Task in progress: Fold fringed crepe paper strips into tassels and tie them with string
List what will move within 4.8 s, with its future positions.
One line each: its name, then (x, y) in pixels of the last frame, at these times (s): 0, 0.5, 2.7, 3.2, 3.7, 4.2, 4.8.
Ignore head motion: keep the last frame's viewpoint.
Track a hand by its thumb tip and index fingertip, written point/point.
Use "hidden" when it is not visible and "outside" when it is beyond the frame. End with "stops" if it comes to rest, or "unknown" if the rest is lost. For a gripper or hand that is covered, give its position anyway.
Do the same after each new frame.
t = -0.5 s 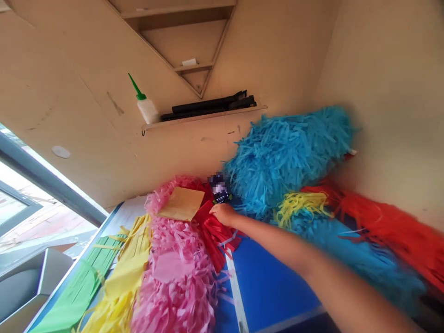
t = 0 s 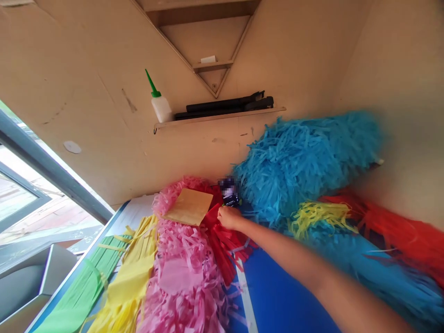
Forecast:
red fringed crepe paper strip: (218, 227) (220, 222) outside outside outside (302, 312) (288, 295)
right hand: (216, 218)/(219, 216) (214, 206)/(217, 207) (350, 311)/(326, 291) outside/(299, 326) (303, 332)/(284, 318) (305, 305)/(305, 312) (291, 288)/(297, 293)

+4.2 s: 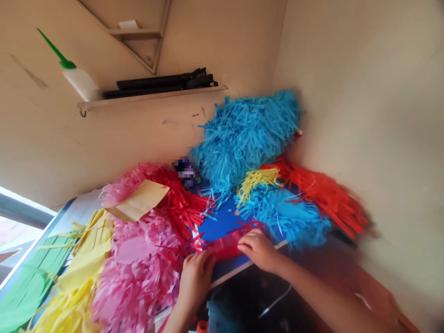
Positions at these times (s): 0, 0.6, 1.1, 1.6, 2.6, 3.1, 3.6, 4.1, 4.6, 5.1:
red fringed crepe paper strip: (226, 246) (225, 246) (225, 246) (224, 243) (221, 241) (223, 241) (223, 243) (229, 235) (223, 240) (223, 245)
left hand: (211, 258)/(215, 255) (213, 242)/(209, 252) (212, 243)/(208, 251) (214, 258)/(222, 247) (210, 251)/(217, 248) (209, 247)/(211, 254) (209, 246)/(208, 256) (213, 251)/(220, 248) (218, 246)/(219, 248) (208, 253)/(216, 252)
right hand: (240, 245)/(239, 250) (233, 238)/(237, 240) (233, 239)/(237, 240) (238, 244)/(232, 242) (229, 243)/(230, 247) (233, 234)/(237, 237) (234, 233)/(241, 236) (236, 225)/(235, 223) (228, 238)/(232, 240) (235, 238)/(237, 241)

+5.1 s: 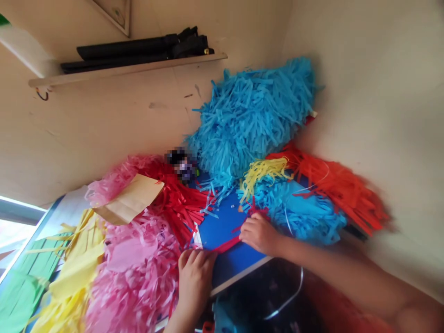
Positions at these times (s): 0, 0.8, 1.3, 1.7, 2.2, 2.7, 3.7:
left hand: (210, 256)/(219, 253) (211, 251)/(211, 257) (212, 252)/(222, 248) (221, 249)/(224, 251) (214, 254)/(222, 252) stops
right hand: (239, 238)/(241, 240) (240, 234)/(245, 235) (237, 235)/(238, 237) (230, 240)/(234, 240) (232, 241)/(234, 243) (242, 237)/(243, 239) (243, 234)/(245, 234)

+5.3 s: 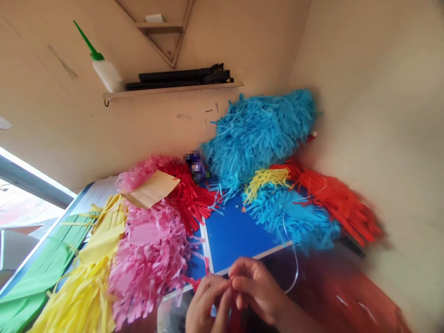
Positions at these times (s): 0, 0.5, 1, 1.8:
red fringed crepe paper strip: (229, 294) (224, 286) (222, 287) (227, 286)
small light blue tie strip: (216, 211) (217, 210) (216, 213) (230, 277)
left hand: (231, 293)/(238, 286) (212, 277)/(216, 280) (211, 274)/(214, 269) (229, 285)/(233, 284)
right hand: (233, 282)/(232, 277) (225, 215)/(221, 214) (225, 219)/(222, 223) (233, 279)/(233, 279)

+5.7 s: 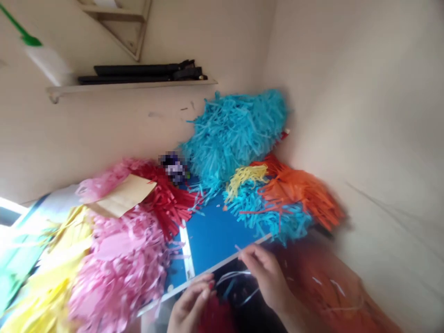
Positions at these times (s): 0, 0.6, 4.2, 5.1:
white string: (236, 275) (216, 289) hidden hidden
left hand: (208, 289)/(207, 291) (206, 288)/(204, 292) (129, 253)/(133, 256) (124, 251)/(129, 252)
right hand: (237, 256)/(239, 266) (219, 291)/(226, 307) (153, 289)/(153, 284) (135, 245)/(137, 246)

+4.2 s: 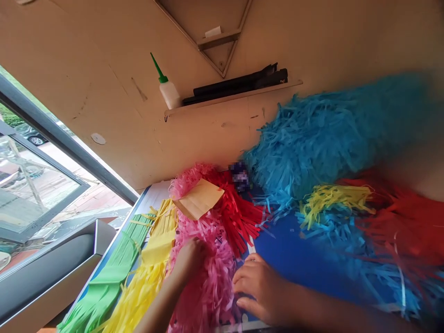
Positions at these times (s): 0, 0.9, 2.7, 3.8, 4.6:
pink fringed crepe paper strip: (200, 248) (203, 248) (203, 247) (197, 248) (184, 243)
left hand: (204, 251)/(207, 255) (201, 248)/(204, 249) (203, 250)/(203, 256) (181, 240)/(181, 244) (167, 230)/(171, 235)
right hand: (236, 308)/(234, 301) (210, 245)/(211, 247) unknown

